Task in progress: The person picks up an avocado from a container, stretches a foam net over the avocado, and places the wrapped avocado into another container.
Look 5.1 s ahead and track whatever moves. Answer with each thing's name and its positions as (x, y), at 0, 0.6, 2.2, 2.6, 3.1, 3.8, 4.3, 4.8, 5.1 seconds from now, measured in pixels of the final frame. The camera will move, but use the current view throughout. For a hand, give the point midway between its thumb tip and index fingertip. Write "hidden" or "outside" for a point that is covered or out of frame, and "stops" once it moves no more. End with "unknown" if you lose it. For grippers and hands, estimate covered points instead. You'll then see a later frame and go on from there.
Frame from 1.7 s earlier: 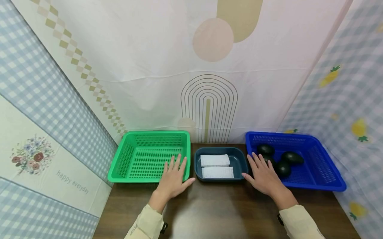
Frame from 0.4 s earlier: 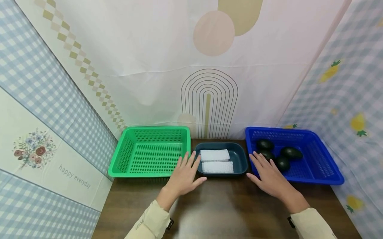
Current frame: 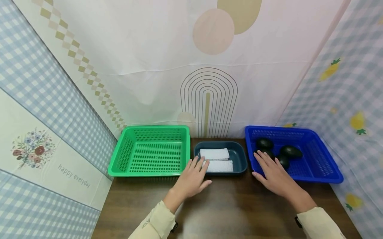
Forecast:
dark green avocado: (283, 161) (283, 161) (283, 161) (281, 162) (281, 162) (282, 160) (278, 155) (271, 152) (264, 152)
right hand: (254, 163) (270, 156) (285, 151) (283, 154) (284, 155) (286, 150) (280, 147) (271, 147) (264, 150)

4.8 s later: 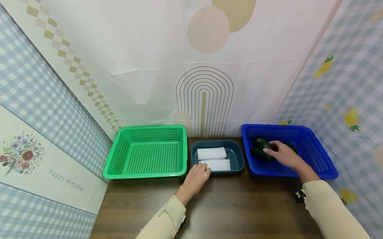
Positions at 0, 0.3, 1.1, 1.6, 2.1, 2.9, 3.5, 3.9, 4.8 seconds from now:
dark green avocado: (269, 150) (262, 151) (247, 177) (239, 189) (238, 191) (237, 191) (237, 191) (238, 190) (240, 192)
left hand: (207, 171) (207, 171) (208, 171) (208, 171) (208, 171) (208, 171) (208, 171) (208, 172) (211, 164)
right hand: (268, 145) (261, 148) (243, 174) (237, 187) (237, 189) (235, 189) (235, 188) (236, 186) (234, 169)

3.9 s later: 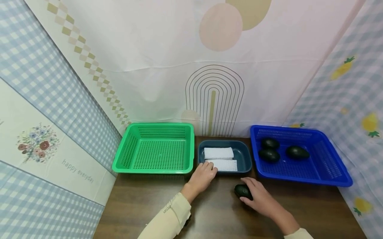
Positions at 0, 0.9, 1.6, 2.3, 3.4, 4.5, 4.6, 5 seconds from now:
white foam net sleeve: (222, 165) (222, 165) (224, 166) (226, 161) (229, 157) (229, 157) (230, 157) (227, 161)
left hand: (214, 171) (217, 163) (216, 163) (218, 158) (219, 157) (229, 155) stops
right hand: (242, 188) (241, 171) (238, 165) (242, 160) (243, 153) (234, 159) stops

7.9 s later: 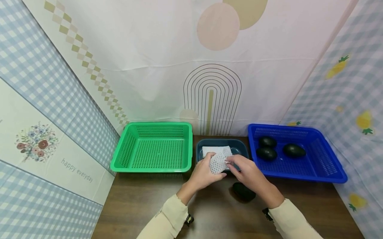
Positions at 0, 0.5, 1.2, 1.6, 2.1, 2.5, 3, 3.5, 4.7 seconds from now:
dark green avocado: (244, 192) (244, 192) (242, 190) (243, 190) (243, 190) (244, 187) (247, 170) (247, 159) (234, 164)
left hand: (222, 163) (218, 163) (213, 161) (212, 161) (212, 161) (211, 161) (212, 161) (214, 162) (220, 164)
right hand: (228, 164) (236, 166) (239, 185) (242, 187) (242, 189) (243, 185) (247, 170) (248, 159) (234, 163)

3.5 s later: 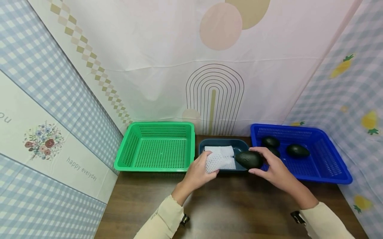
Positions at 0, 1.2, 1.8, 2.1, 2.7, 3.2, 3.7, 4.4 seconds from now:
dark green avocado: (249, 159) (236, 164) (233, 165) (231, 165) (231, 166) (229, 166) (226, 168) (220, 167)
white foam net sleeve: (217, 161) (224, 166) (224, 166) (224, 166) (225, 166) (225, 167) (225, 168) (221, 167)
left hand: (217, 161) (222, 164) (225, 164) (226, 166) (224, 167) (222, 167) (223, 169) (221, 167)
right hand: (251, 159) (237, 163) (233, 165) (232, 165) (238, 164) (237, 164) (232, 166) (230, 164)

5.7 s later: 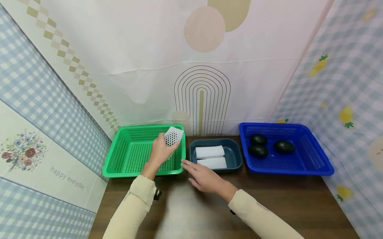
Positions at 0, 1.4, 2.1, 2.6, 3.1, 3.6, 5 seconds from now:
dark green avocado: (171, 138) (170, 141) (172, 144) (172, 145) (173, 146) hidden (172, 146)
white foam net sleeve: (173, 137) (172, 141) (174, 143) stops
left hand: (174, 138) (172, 141) (175, 142) (174, 140) (173, 136) (180, 135) (209, 167)
right hand: (187, 172) (184, 178) (183, 179) (183, 178) (184, 178) (193, 180) (241, 164)

